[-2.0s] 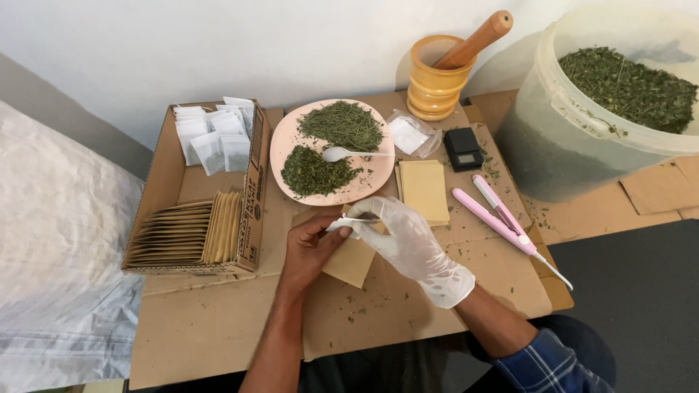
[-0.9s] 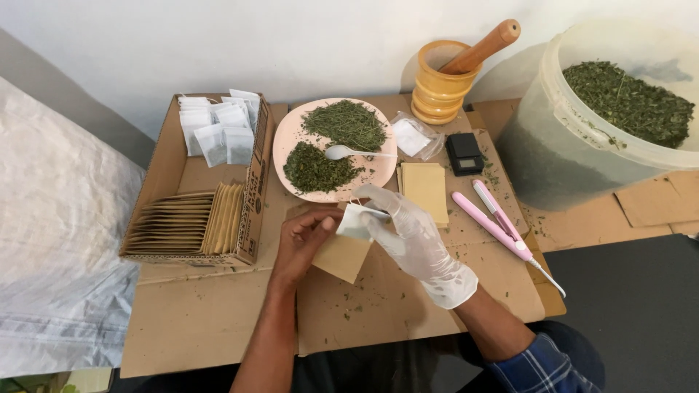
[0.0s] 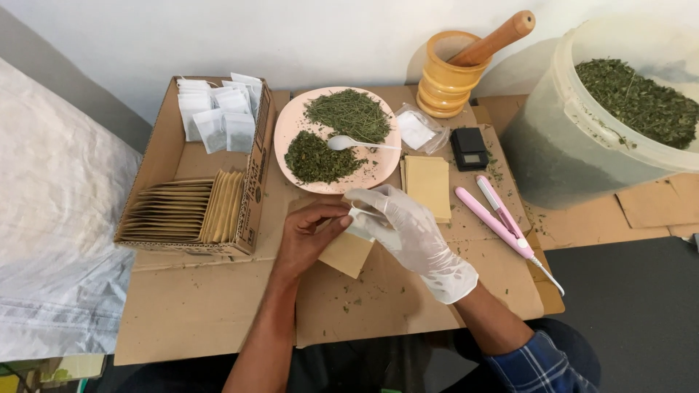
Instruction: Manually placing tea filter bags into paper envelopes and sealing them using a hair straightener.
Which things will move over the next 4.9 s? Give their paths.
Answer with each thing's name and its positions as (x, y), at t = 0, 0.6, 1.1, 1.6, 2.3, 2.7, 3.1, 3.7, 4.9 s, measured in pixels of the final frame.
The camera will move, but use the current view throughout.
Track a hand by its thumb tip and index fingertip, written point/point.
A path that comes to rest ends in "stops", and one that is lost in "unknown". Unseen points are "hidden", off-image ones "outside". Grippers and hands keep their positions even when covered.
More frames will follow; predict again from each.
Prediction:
white tea filter bag: (363, 225) (362, 222) (363, 221) (391, 209) (409, 203) (398, 213) (391, 230) (386, 219) (392, 233)
brown paper envelope: (346, 250) (346, 243) (346, 242) (339, 229) (333, 227) (343, 236) (347, 249) (354, 221) (362, 220)
left hand: (349, 219)/(352, 211) (350, 217)/(351, 209) (350, 215)/(349, 208) (325, 209)/(328, 199) (314, 206)/(321, 197) (327, 213)/(332, 206) (335, 224)/(342, 222) (367, 222)/(358, 194) (377, 231)/(371, 201)
right hand: (357, 217)/(346, 192) (361, 214)/(362, 204) (359, 210)/(357, 192) (397, 187)/(389, 181) (412, 186)/(399, 181) (389, 201)/(382, 191) (371, 213)/(369, 216) (370, 208)/(381, 200) (376, 206)/(386, 224)

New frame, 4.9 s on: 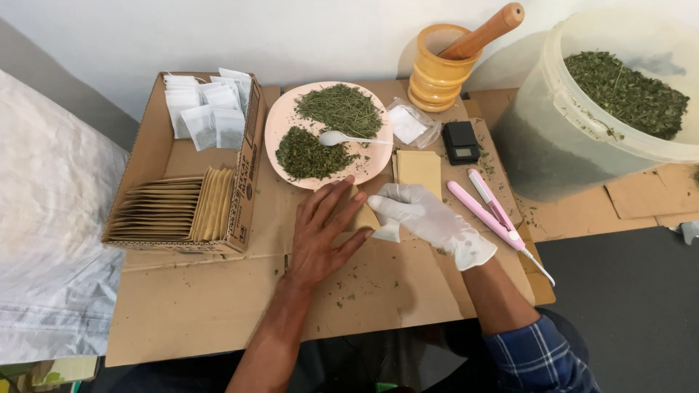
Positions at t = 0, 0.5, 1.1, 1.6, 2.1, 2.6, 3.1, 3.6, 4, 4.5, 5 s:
white tea filter bag: (387, 227) (381, 228) (390, 206) (383, 219) (376, 231) (371, 242) (368, 248) (371, 248) (375, 252) (377, 260) hidden
brown paper envelope: (356, 215) (358, 217) (354, 202) (335, 195) (356, 200) (347, 211) (344, 216) (335, 216) (343, 222) (354, 228) (352, 223)
left hand: (371, 226)/(365, 195) (369, 226)/(360, 191) (369, 228)/(360, 194) (359, 202)/(357, 214) (362, 213)/(356, 223) (342, 207)/(328, 175) (320, 190)/(331, 211) (314, 200)/(315, 195) (330, 216)/(324, 176) (310, 202)/(324, 198) (312, 192)/(329, 174)
right hand: (370, 200)/(380, 218) (369, 202)/(367, 195) (369, 210)/(371, 197) (355, 214)/(352, 203) (364, 214)/(371, 198) (383, 220)/(372, 216) (372, 225)/(365, 225) (354, 230)/(358, 223) (371, 244)/(344, 219) (352, 243)/(340, 224) (367, 231)/(360, 207)

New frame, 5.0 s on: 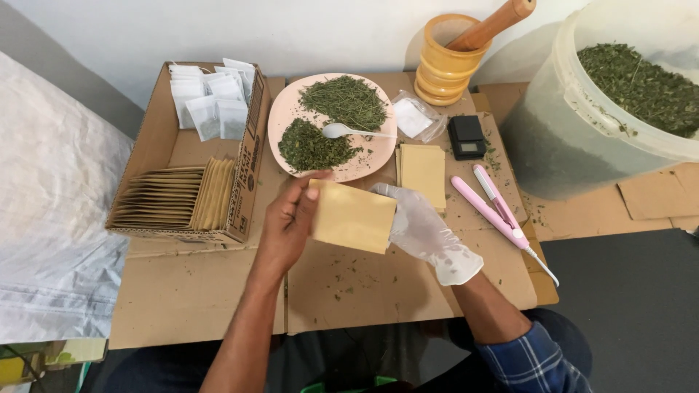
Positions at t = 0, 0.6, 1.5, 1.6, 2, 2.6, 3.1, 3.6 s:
white tea filter bag: hidden hidden (408, 207) (402, 209) (393, 200) (382, 189) (368, 189) (365, 193)
left hand: (310, 183)/(329, 166) (347, 239)/(332, 165) (356, 246)/(341, 189) (359, 248)/(343, 189) (372, 248)/(349, 189) (381, 238)/(346, 182) (363, 222)/(325, 181) (360, 225)/(328, 185)
right hand: (367, 225)/(361, 200) (392, 221)/(368, 190) (407, 194)/(406, 176) (407, 193)/(402, 172) (396, 190)/(390, 168) (383, 184)/(382, 168) (372, 188)/(375, 157) (366, 197)/(372, 184)

